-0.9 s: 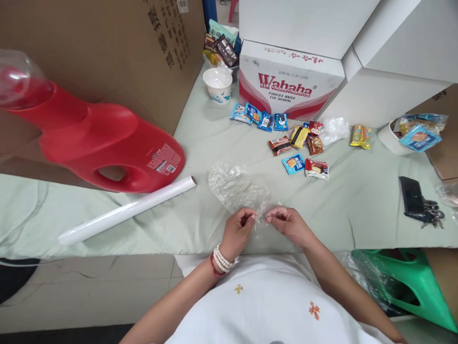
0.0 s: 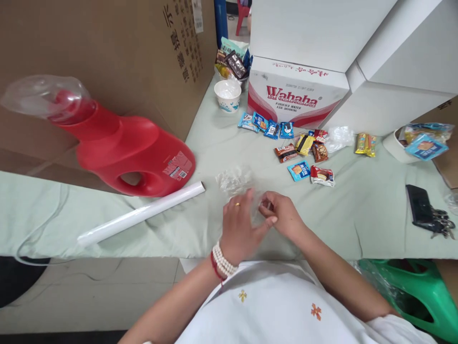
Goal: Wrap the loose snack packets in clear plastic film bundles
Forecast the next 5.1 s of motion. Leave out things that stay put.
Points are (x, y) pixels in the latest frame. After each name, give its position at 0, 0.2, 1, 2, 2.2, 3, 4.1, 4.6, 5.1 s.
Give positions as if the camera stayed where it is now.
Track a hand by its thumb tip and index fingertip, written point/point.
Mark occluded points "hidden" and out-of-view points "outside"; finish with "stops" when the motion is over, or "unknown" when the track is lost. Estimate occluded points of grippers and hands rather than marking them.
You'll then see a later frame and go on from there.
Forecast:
clear plastic film sheet: (238, 185) (262, 194) (268, 209) (270, 208) (264, 209) (270, 215) (274, 214) (274, 216) (271, 216)
light blue cracker packet: (299, 171) (299, 171) (299, 171) (299, 171) (299, 171) (298, 169) (341, 134) (305, 137) (299, 143)
blue biscuit packet: (260, 122) (260, 122) (260, 122) (259, 119) hidden hidden (314, 137) stops
left hand: (265, 214)/(255, 198) (253, 195)/(254, 197) (240, 177)/(242, 190) (251, 205)/(250, 183) (251, 205)/(249, 183) (249, 212)/(249, 191) stops
right hand: (263, 207)/(261, 207) (278, 195)/(281, 197) (291, 182)/(292, 189) (266, 131)/(266, 123) (255, 130)/(254, 122) (303, 167)/(299, 167) (343, 124)/(343, 131) (305, 134)/(307, 135) (297, 138)/(303, 135)

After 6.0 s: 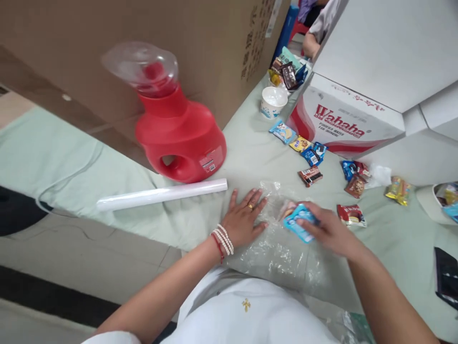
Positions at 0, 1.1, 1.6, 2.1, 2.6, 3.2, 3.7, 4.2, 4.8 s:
clear plastic film sheet: (283, 239) (276, 232) (278, 226) (286, 219) (284, 215) (284, 218) (284, 215) (277, 215) (281, 220)
light blue cracker packet: (299, 222) (283, 225) (286, 225) (286, 225) (286, 225) (279, 222) (282, 222) (278, 220) (277, 223)
pinkish orange snack packet: (288, 210) (280, 211) (280, 211) (280, 211) (280, 211) (275, 208) hidden hidden (277, 210)
left hand: (267, 224)/(268, 200) (251, 212)/(254, 193) (234, 208)/(249, 200) (259, 231)/(264, 231) (259, 203)/(254, 181) (257, 202)/(261, 198) (262, 201)/(256, 175) (254, 204)/(258, 203) (259, 210)/(252, 210)
right hand: (301, 220)/(295, 211) (289, 281)/(287, 246) (309, 229)/(302, 228) (304, 212)/(298, 211) (290, 196)/(292, 180) (293, 238)/(284, 241) (287, 202)/(282, 193) (293, 217)/(284, 209) (287, 239)/(277, 229)

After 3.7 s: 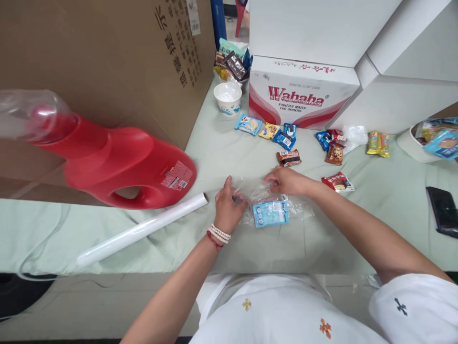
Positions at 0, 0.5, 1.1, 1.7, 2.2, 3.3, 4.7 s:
light blue cracker packet: (270, 213) (266, 212) (265, 216) (273, 209) (275, 214) (264, 203) hidden
left hand: (246, 200)/(232, 176) (237, 205)/(240, 204) (242, 210)/(235, 212) (263, 214)/(269, 211) (264, 210)/(266, 209) (281, 224)/(282, 218) (229, 241)/(229, 243)
right hand: (270, 192)/(263, 185) (279, 205)/(269, 200) (277, 229)/(265, 222) (277, 228)/(264, 224) (292, 201)/(283, 203) (282, 212)/(270, 204) (380, 131)/(375, 128)

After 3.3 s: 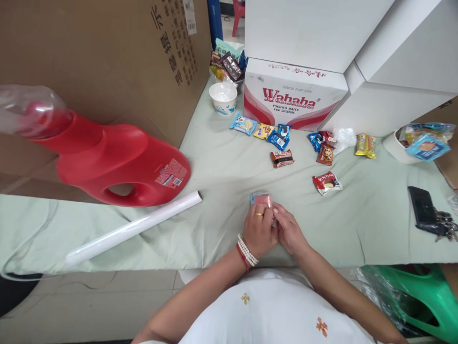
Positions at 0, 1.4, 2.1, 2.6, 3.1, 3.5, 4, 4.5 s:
clear plastic film sheet: (260, 201) hidden (381, 150) stops
pinkish orange snack packet: (263, 201) hidden (383, 149) stops
wrapped blue cracker bundle: (427, 148) (427, 148) (427, 148) (414, 168) (407, 169) (405, 170) (403, 170) (402, 166)
folded plastic film piece: hidden (346, 136) (306, 203) (281, 215) stops
left hand: (274, 220)/(275, 215) (223, 237)/(223, 239) (285, 206)/(278, 199) (283, 210)/(274, 207) (282, 212)/(275, 209) stops
right hand: (274, 208)/(264, 201) (369, 133)/(365, 130) (314, 202)/(310, 205) (416, 193)/(413, 171) (411, 176)/(401, 172) (399, 174)/(419, 156) (397, 174)/(401, 170) (384, 175)/(393, 171)

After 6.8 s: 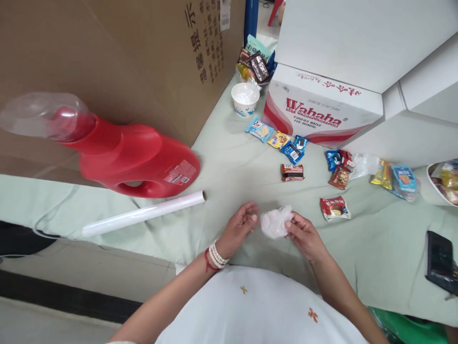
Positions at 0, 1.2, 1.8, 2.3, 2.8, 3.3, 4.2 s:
folded plastic film piece: (276, 222) (267, 232) (271, 219) (289, 213) (301, 218) (323, 230) (323, 230)
white paper bowl: (245, 98) (245, 98) (245, 98) (245, 98) (246, 99) (252, 128) (263, 202)
crumpled plastic film wad: (245, 93) (245, 93) (245, 93) (245, 93) (247, 93) (255, 120) (252, 199)
left hand: (258, 216)/(257, 206) (268, 222)/(263, 225) (265, 214)/(260, 220) (261, 209)/(258, 211) (252, 121)/(251, 105) (255, 146)/(254, 147) (249, 214)/(253, 199)
right hand: (287, 223)/(282, 222) (278, 227)/(267, 228) (281, 235)/(280, 222) (299, 213)/(298, 212) (320, 223)/(318, 223) (354, 232)/(349, 222) (259, 203)/(256, 195)

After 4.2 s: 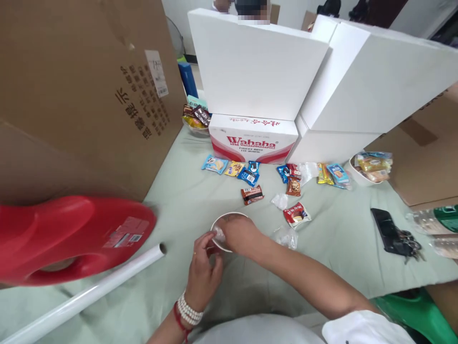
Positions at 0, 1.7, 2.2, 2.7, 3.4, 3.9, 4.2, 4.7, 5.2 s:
folded plastic film piece: (288, 239) (288, 239) (288, 239) (285, 228) (298, 237) (294, 228) (309, 211) (287, 222) (253, 242)
white paper bowl: (230, 232) hidden hidden hidden hidden hidden (402, 188) stops
crumpled plastic film wad: (219, 233) (312, 165) stops
clear plastic container: (197, 124) (197, 124) (197, 124) (196, 123) (244, 184) (217, 164) (208, 260) (382, 213) (352, 200)
bunch of assorted snack packets: (197, 115) (197, 115) (197, 115) (195, 115) (227, 177) (237, 180) stops
left hand: (215, 251)/(214, 234) (192, 246)/(191, 243) (190, 158)/(192, 153) (207, 139)/(203, 136) (219, 195)/(213, 200) (216, 182)/(215, 187) (212, 241)/(215, 251) (272, 255)/(284, 243) (233, 267)/(239, 264)

